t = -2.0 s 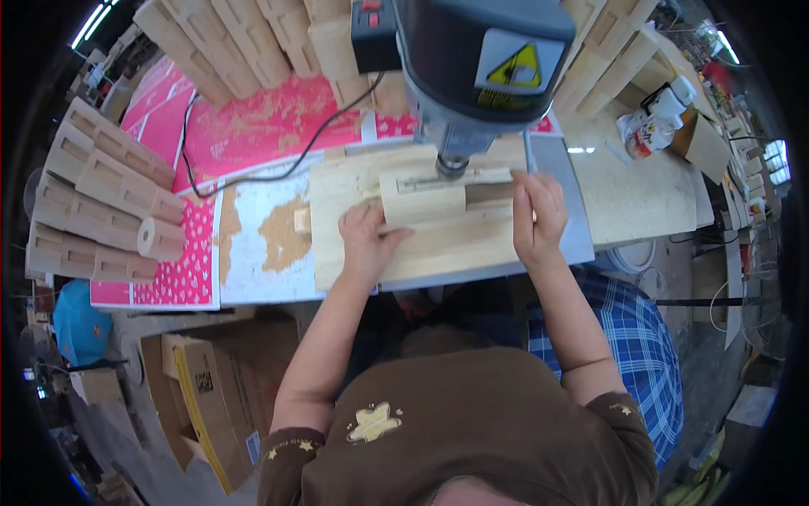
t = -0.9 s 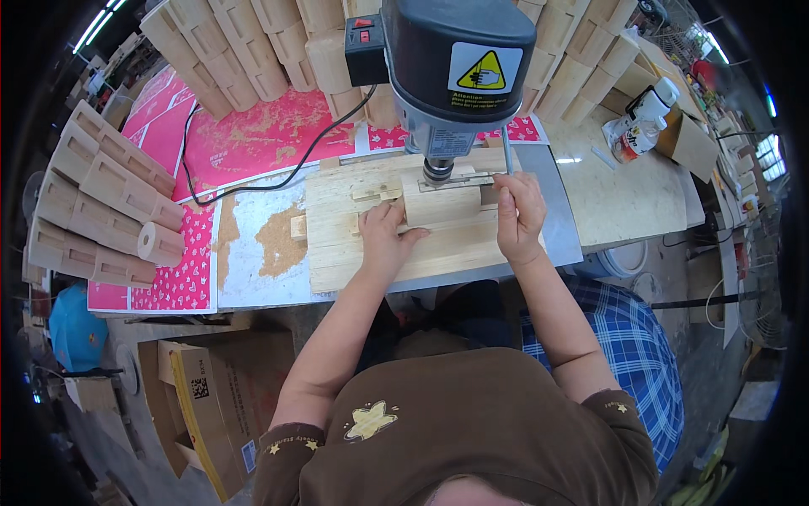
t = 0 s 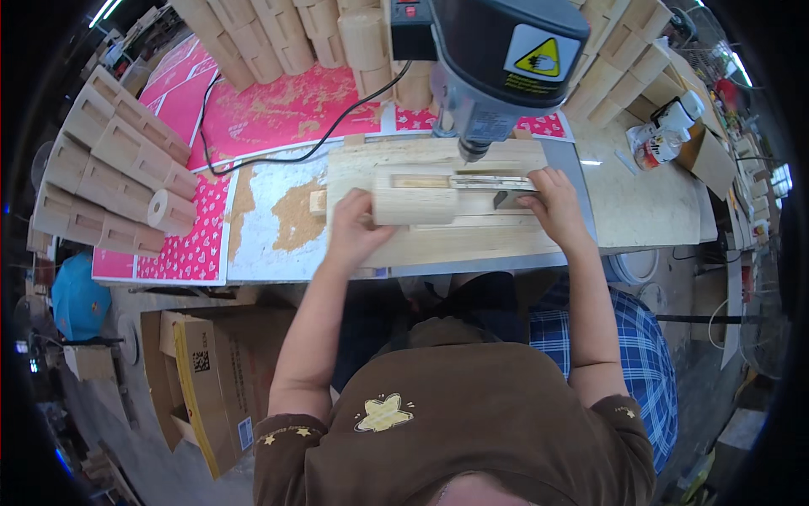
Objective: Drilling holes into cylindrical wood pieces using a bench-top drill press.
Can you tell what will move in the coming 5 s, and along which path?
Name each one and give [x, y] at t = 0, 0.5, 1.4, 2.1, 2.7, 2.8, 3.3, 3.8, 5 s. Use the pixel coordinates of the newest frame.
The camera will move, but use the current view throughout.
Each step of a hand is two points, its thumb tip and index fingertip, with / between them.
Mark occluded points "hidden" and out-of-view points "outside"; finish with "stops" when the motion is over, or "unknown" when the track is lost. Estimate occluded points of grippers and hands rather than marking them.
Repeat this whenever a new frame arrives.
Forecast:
slotted wooden cylinder: [415, 197] [375, 236] [472, 195] [446, 183] [455, 184] [451, 185] [467, 184] [471, 183] [288, 225]
wooden jig with metal guide: [487, 199] [462, 231] [518, 201] [499, 190] [508, 191] [506, 190] [519, 186] [518, 187] [477, 265]
left hand: [395, 225]/[387, 204] [348, 220]/[352, 234] [459, 232]/[435, 194] [425, 224]/[415, 185] [433, 223]/[420, 190] [431, 227]/[419, 189] [443, 223]/[435, 186] [448, 222]/[440, 186] [276, 235]/[267, 215]
right hand: [524, 199]/[530, 181] [511, 223]/[515, 201] [524, 205]/[530, 183] [588, 15]/[571, 10] [547, 183]/[537, 171] [544, 181]/[535, 170] [562, 3]/[554, 5] [533, 181]/[528, 173] [530, 258]/[533, 241]

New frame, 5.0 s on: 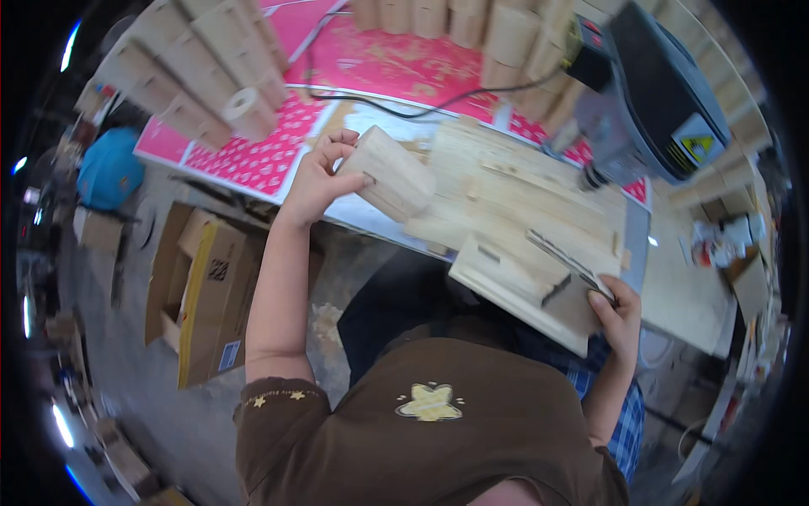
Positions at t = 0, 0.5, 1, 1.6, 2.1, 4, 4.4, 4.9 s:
slotted wooden cylinder: [389, 173] [227, 114] [230, 90] stops
slotted wooden cylinder: [512, 35] [512, 35] [512, 35] [512, 35] [499, 34] [555, 210] [534, 200] [534, 201]
wooden jig with metal guide: [537, 285] [518, 272] [511, 281] [533, 292] [532, 294] [589, 234] [578, 221] [577, 227]
left hand: [367, 178]/[365, 155] [221, 119]/[207, 109] [240, 87]/[219, 74] [489, 48]/[474, 11] [507, 49]/[473, 25] [514, 229]/[508, 204] [503, 228]/[503, 191] [499, 227]/[502, 195]
right hand: [586, 298]/[593, 284] [560, 263]/[556, 260] [559, 274]/[558, 268] [573, 289]/[572, 277] [571, 290]/[569, 278] [594, 243]/[603, 227] [595, 221]/[607, 200] [721, 133]/[706, 125]

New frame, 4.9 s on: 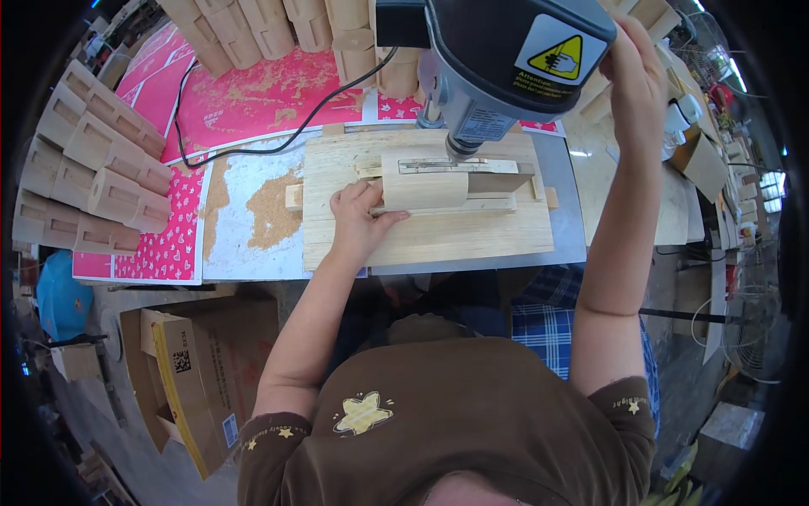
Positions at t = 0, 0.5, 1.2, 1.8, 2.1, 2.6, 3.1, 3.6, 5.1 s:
slotted wooden cylinder: [425, 180] [423, 179] [449, 178] [454, 177] [454, 176] [406, 199] [365, 244] [450, 199] [420, 183]
wooden jig with metal guide: [483, 185] [481, 183] [501, 181] [506, 182] [508, 181] [473, 203] [448, 234] [499, 205] [479, 183]
drill press feed lever: hidden [538, 143] [583, 78] [545, 144] hidden hidden hidden hidden [536, 141]
left hand: [401, 219]/[391, 187] [402, 219]/[393, 189] [429, 216]/[421, 182] [428, 213]/[421, 188] [429, 214]/[420, 185] [386, 230]/[376, 209] [342, 231]/[339, 253] [423, 249]/[404, 202] [397, 217]/[389, 189]
right hand: [607, 23]/[585, 21] [523, 183]/[521, 171] [610, 43]/[590, 50] [542, 168]/[539, 158] [587, 8]/[571, 8] [499, 204]/[506, 179] [487, 227]/[491, 205] [499, 207]/[504, 182] [515, 177]/[517, 164]

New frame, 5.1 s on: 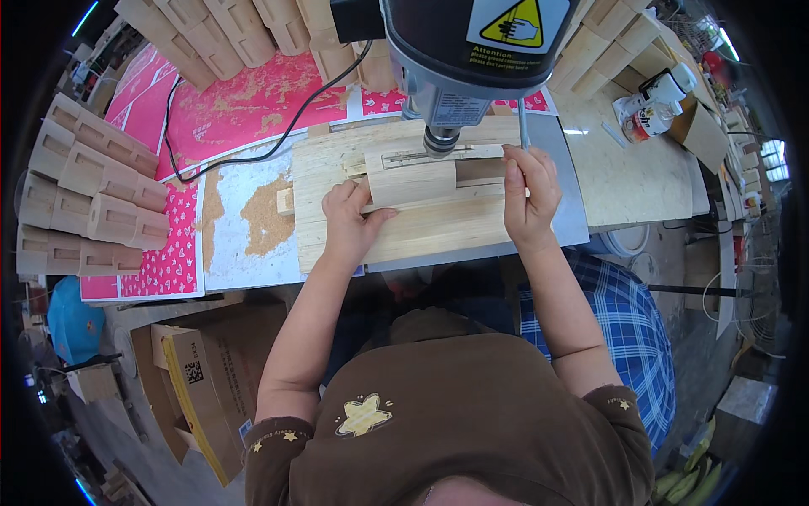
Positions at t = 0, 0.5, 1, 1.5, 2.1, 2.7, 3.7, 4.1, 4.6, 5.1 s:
slotted wooden cylinder: [411, 176] [418, 172] [441, 167] [441, 168] [444, 165] [343, 241] [418, 167] [413, 173] [414, 171] [448, 165]
wooden jig with metal guide: [471, 171] [477, 167] [496, 166] [495, 167] [499, 166] [437, 222] [473, 170] [471, 170] [473, 170] [502, 165]
drill press feed lever: [523, 123] [556, 68] [540, 102] [527, 124] hidden hidden hidden hidden [527, 120] [532, 117]
left hand: [391, 212]/[380, 185] [400, 212]/[388, 177] [417, 209]/[406, 171] [417, 209]/[407, 173] [422, 202]/[411, 177] [311, 229]/[313, 251] [396, 215]/[380, 168] [396, 215]/[380, 170] [395, 215]/[380, 173] [423, 207]/[410, 174]
right hand: [505, 162]/[505, 148] [575, 37]/[566, 49] [567, 118]/[554, 121] [530, 156]/[524, 148] [508, 131]/[510, 104] [489, 208]/[492, 183] [497, 152]/[509, 108] outside [511, 157]/[506, 148] outside

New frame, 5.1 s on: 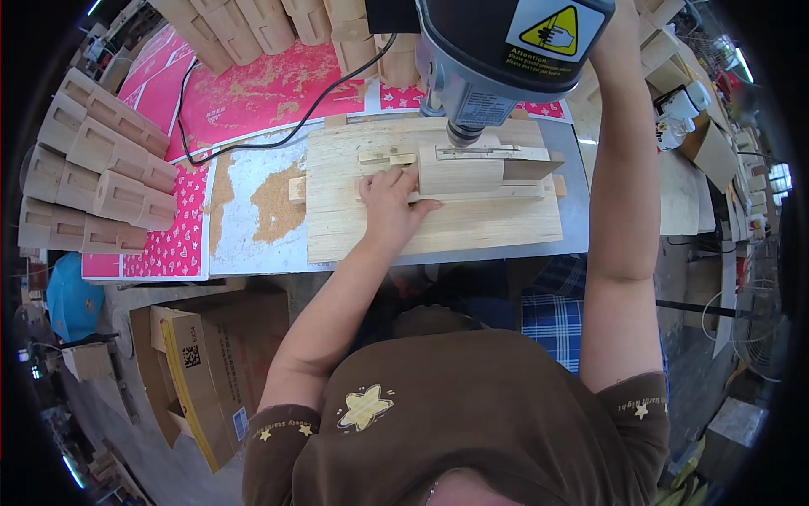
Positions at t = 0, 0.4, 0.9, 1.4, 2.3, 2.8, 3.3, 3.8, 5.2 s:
slotted wooden cylinder: [460, 166] [453, 169] [454, 168] [462, 163] [182, 228] [83, 187] stops
slotted wooden cylinder: [355, 51] [355, 51] [355, 51] [355, 51] [355, 51] [355, 51] [355, 51] [357, 54] [377, 240]
wooden jig with metal guide: [513, 170] [506, 171] [508, 170] [515, 169] [442, 225] [448, 230] [443, 232] [446, 238] [461, 224]
drill press feed lever: [549, 124] [556, 121] [574, 110] hidden hidden hidden hidden hidden [583, 4]
left hand: [432, 206]/[421, 172] [428, 209]/[416, 172] [427, 209]/[415, 171] [435, 200]/[422, 168] [198, 230]/[174, 226] [85, 174]/[73, 177] [265, 76]/[243, 52] [354, 74]/[340, 43] [381, 224]/[384, 198]
right hand: outside [567, 149]/[557, 145] [592, 106]/[575, 105] [533, 131]/[533, 110] [494, 219]/[502, 195] [494, 229]/[505, 205] [491, 230]/[501, 206] [482, 241]/[492, 215] [505, 212]/[510, 190]

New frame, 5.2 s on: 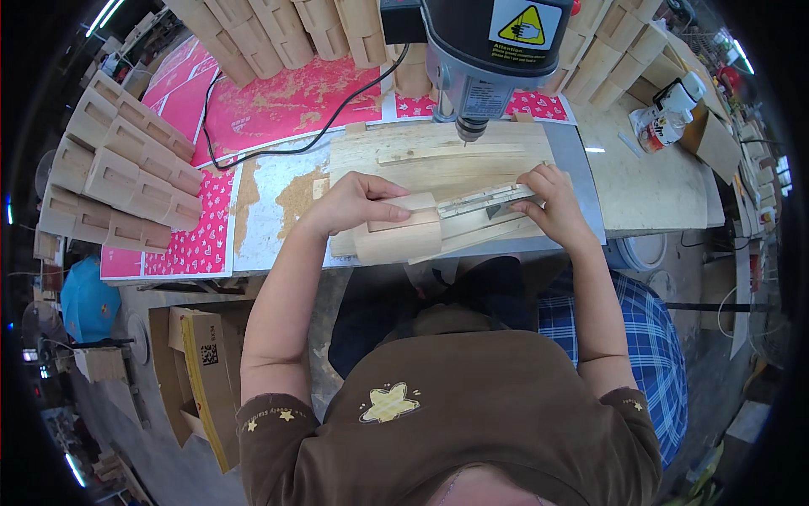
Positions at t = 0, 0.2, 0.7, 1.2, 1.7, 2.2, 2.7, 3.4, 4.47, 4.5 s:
slotted wooden cylinder: [398, 229] [404, 220] [445, 212] [444, 165] [441, 168] [441, 169] [442, 170] [469, 166] [448, 181] [439, 186]
wooden jig with metal guide: [477, 216] [479, 212] [495, 214] [494, 167] [495, 170] [495, 170] [496, 171] [520, 169] [500, 184] [494, 187]
drill press feed lever: [574, 8] [574, 8] hidden hidden hidden [561, 107] [562, 115] [553, 122] hidden hidden
left hand: [402, 214]/[405, 193] [411, 205]/[412, 188] [390, 147]/[401, 152] [433, 213]/[413, 172] [421, 211]/[413, 177] [420, 212]/[412, 181] [420, 211]/[412, 179] [445, 207]/[437, 174] [427, 214]/[419, 193] [417, 218]/[409, 197]
right hand: [518, 204]/[521, 183] [518, 204]/[524, 183] [503, 213]/[508, 191] [500, 169]/[503, 143] [593, 33]/[597, 15] [575, 118]/[570, 117] [565, 124]/[560, 122] [558, 142]/[547, 136] [514, 185]/[518, 160] [516, 187]/[519, 163]

